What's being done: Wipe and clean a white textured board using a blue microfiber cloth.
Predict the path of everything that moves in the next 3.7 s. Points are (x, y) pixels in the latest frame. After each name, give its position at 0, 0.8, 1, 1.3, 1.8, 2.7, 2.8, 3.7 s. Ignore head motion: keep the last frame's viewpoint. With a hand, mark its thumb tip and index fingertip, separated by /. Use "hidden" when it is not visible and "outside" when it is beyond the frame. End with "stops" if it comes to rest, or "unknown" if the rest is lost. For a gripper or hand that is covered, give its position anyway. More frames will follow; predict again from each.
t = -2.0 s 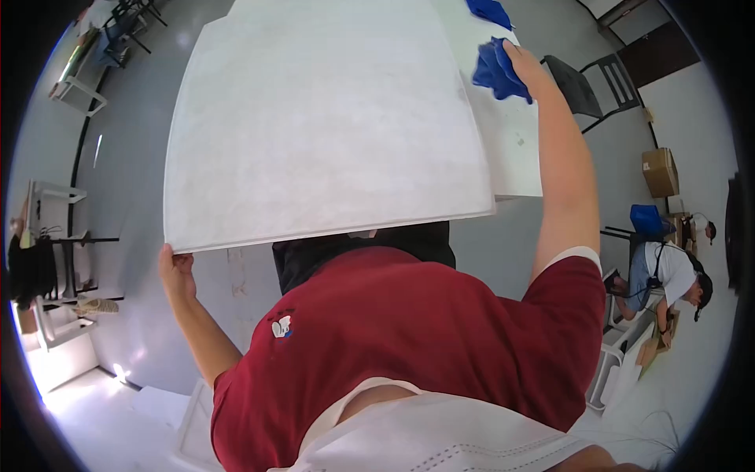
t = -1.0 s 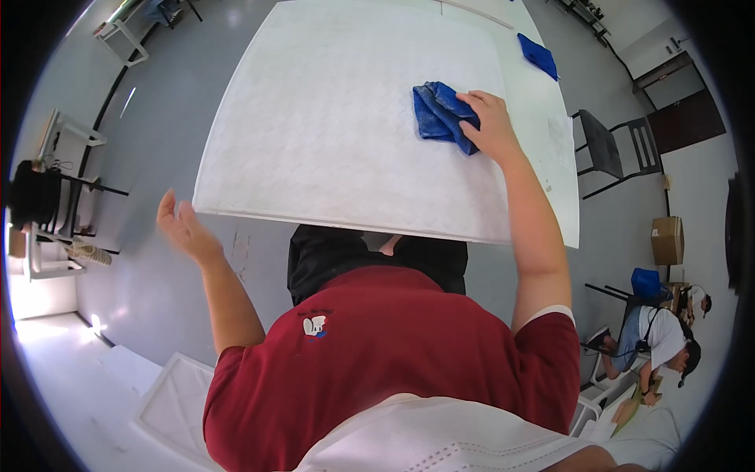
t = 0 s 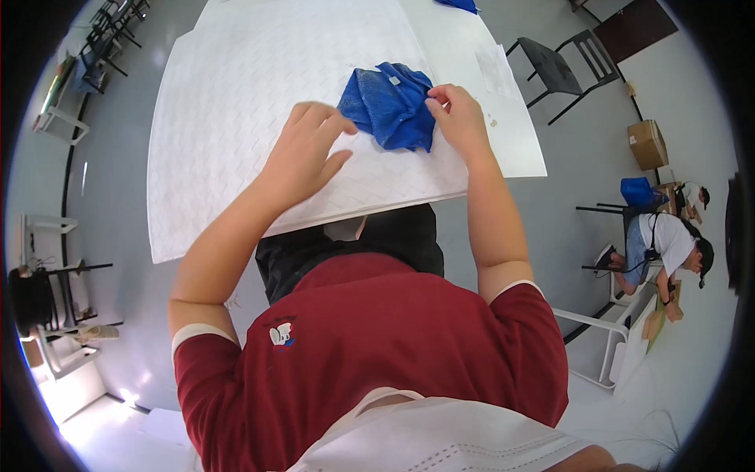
blue microfiber cloth: (388, 106) (384, 89) (364, 37) (310, 2) (287, 15) (321, 72) (323, 94) (323, 121)
left hand: (342, 152)/(351, 130) (334, 25)/(337, 29) outside outside (227, 27)/(226, 12) (197, 22)/(202, 25) (216, 40)/(218, 43) (247, 162)/(248, 150)
right hand: (431, 102)/(434, 92) (426, 70)/(432, 67) outside outside outside outside outside (410, 94)/(406, 88)

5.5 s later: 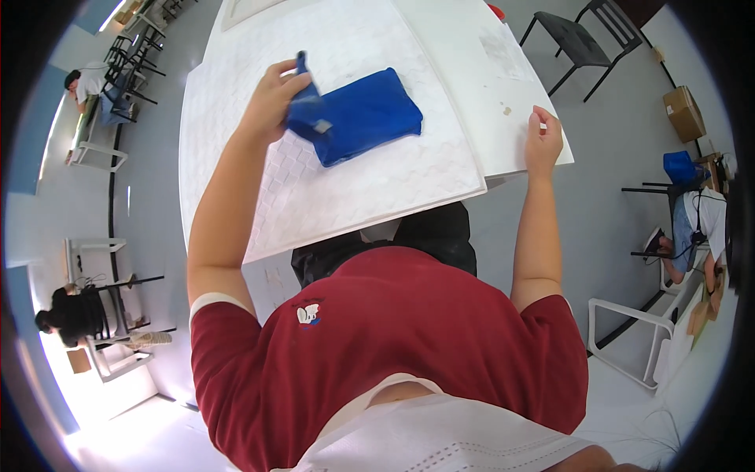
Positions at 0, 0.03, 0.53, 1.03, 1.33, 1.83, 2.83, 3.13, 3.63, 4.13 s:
blue microfiber cloth: (357, 116) (361, 115) (374, 113) (330, 119) (248, 169) (209, 230) (308, 149) (310, 138) (352, 88) (352, 90)
left hand: (307, 75)/(298, 68) (321, 67)/(311, 60) (388, 119)/(398, 87) (358, 132)/(356, 99) (272, 170)/(261, 143) (228, 223)/(207, 205) (332, 167)/(332, 130) (329, 150)/(331, 118) (379, 98)/(378, 71) (377, 97)/(376, 68)
right hand: (534, 114)/(535, 108) (534, 114)/(535, 107) (535, 115)/(533, 110) (537, 113)/(535, 110) (539, 114)/(536, 111) (546, 117)/(550, 113) (537, 117)/(536, 114) (535, 117)/(534, 114) (536, 121)/(534, 118) (543, 122)/(540, 120)

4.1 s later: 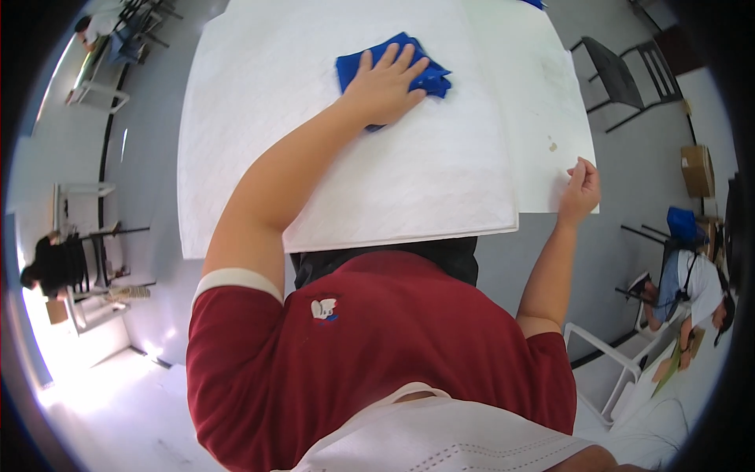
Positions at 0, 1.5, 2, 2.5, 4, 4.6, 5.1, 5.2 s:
blue microfiber cloth: (392, 76) (284, 128) (330, 159) (326, 154) (478, 185) (467, 164) (433, 128) (433, 127)
left hand: (419, 90)/(424, 58) (278, 135)/(280, 120) (352, 191)/(370, 150) (350, 182)/(363, 144) (490, 229)/(519, 204) (486, 199)/(509, 172) (458, 157)/(474, 126) (458, 156)/(475, 126)

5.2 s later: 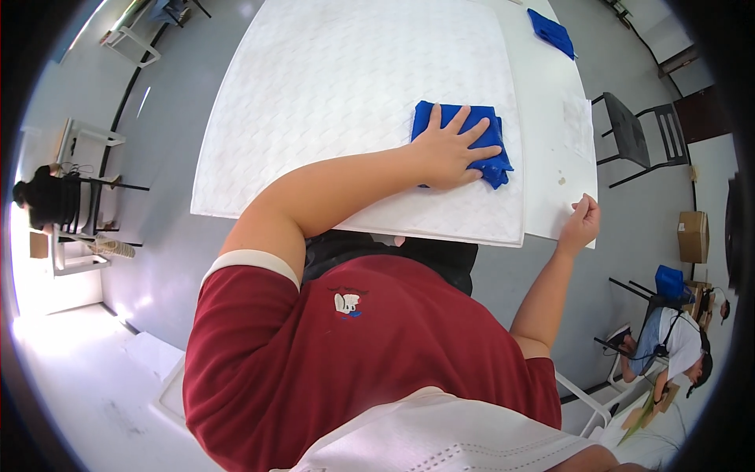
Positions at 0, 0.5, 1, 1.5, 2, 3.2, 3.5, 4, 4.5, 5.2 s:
blue microfiber cloth: (460, 144) (364, 98) (342, 96) (247, 101) (244, 104) (236, 101) (234, 100) (309, 93) (298, 116) (247, 171)
white textured board: (368, 100) (368, 100) (368, 100) (368, 100) (368, 100) (388, 122) (390, 120) (386, 111) stops
left hand: (478, 173)/(498, 150) (383, 114)/(398, 88) (360, 110)/(373, 83) (264, 96)/(262, 73) (261, 103)/(252, 84) (233, 89)/(230, 99) (240, 95)/(227, 90) (331, 96)/(320, 77) (310, 129)/(325, 106) (256, 202)/(271, 168)
right hand: (585, 198)/(582, 195) (585, 196)/(583, 194) (585, 195)/(582, 194) (584, 194)/(583, 193) (580, 193)/(581, 190) (530, 240)/(540, 233) (529, 235)/(538, 221) (539, 232)/(544, 219) (538, 202)/(539, 184) (497, 203)/(498, 189)

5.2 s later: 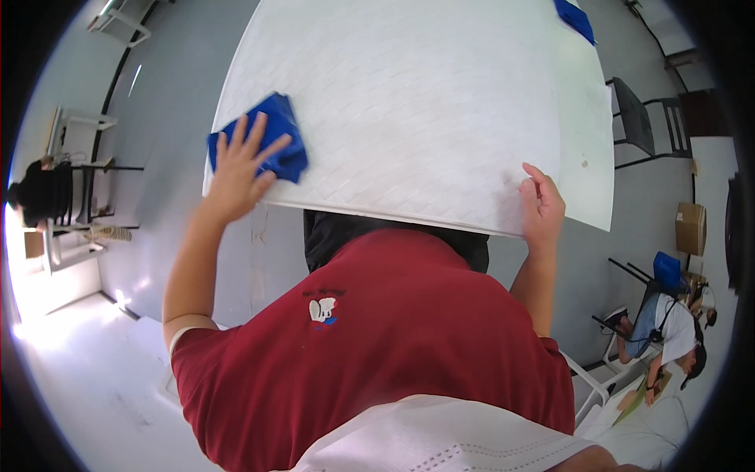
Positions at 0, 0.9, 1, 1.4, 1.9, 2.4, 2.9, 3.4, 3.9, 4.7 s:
blue microfiber cloth: (260, 142) (454, 164) (497, 169) (530, 161) (530, 75) (535, 61) (536, 65) (542, 69) (480, 67) (464, 66)
left hand: (270, 175)/(287, 137) (326, 47)/(320, 22) (329, 40)/(321, 19) unknown
right hand: (525, 180)/(526, 166) (412, 190)/(420, 140) (457, 179)/(476, 139) (502, 165)/(519, 133) (513, 72)/(524, 53) (524, 54)/(530, 40) (509, 65)/(531, 48) (517, 62)/(528, 47) (453, 80)/(462, 47) (435, 61)/(448, 38)

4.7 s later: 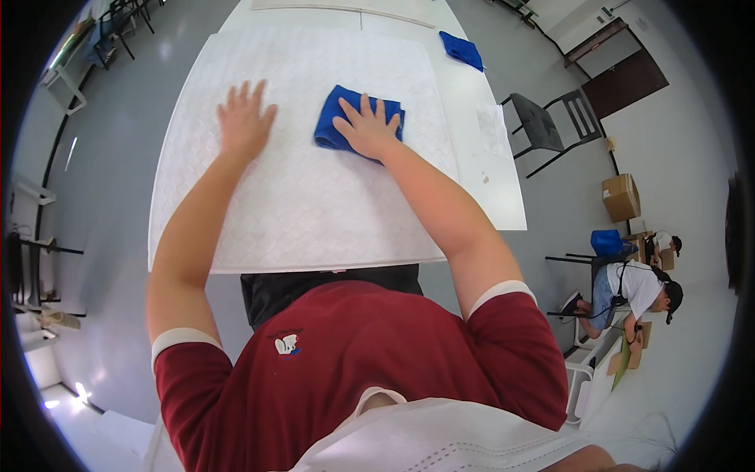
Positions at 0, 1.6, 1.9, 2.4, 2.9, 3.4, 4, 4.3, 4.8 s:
blue microfiber cloth: (360, 123) (243, 115) (242, 119) (240, 119) (185, 154) (184, 150) (182, 223) (181, 223) (222, 197)
left hand: (271, 106)/(258, 81) (274, 113)/(265, 90) (273, 126)/(261, 95) (266, 122)/(257, 96) (204, 151)/(188, 132) (194, 149)/(185, 128) (199, 225)/(183, 190) (193, 222)/(183, 191) (224, 194)/(228, 169)
right hand: (334, 123)/(344, 99) (510, 186)/(517, 185) (512, 188)/(517, 188) unknown

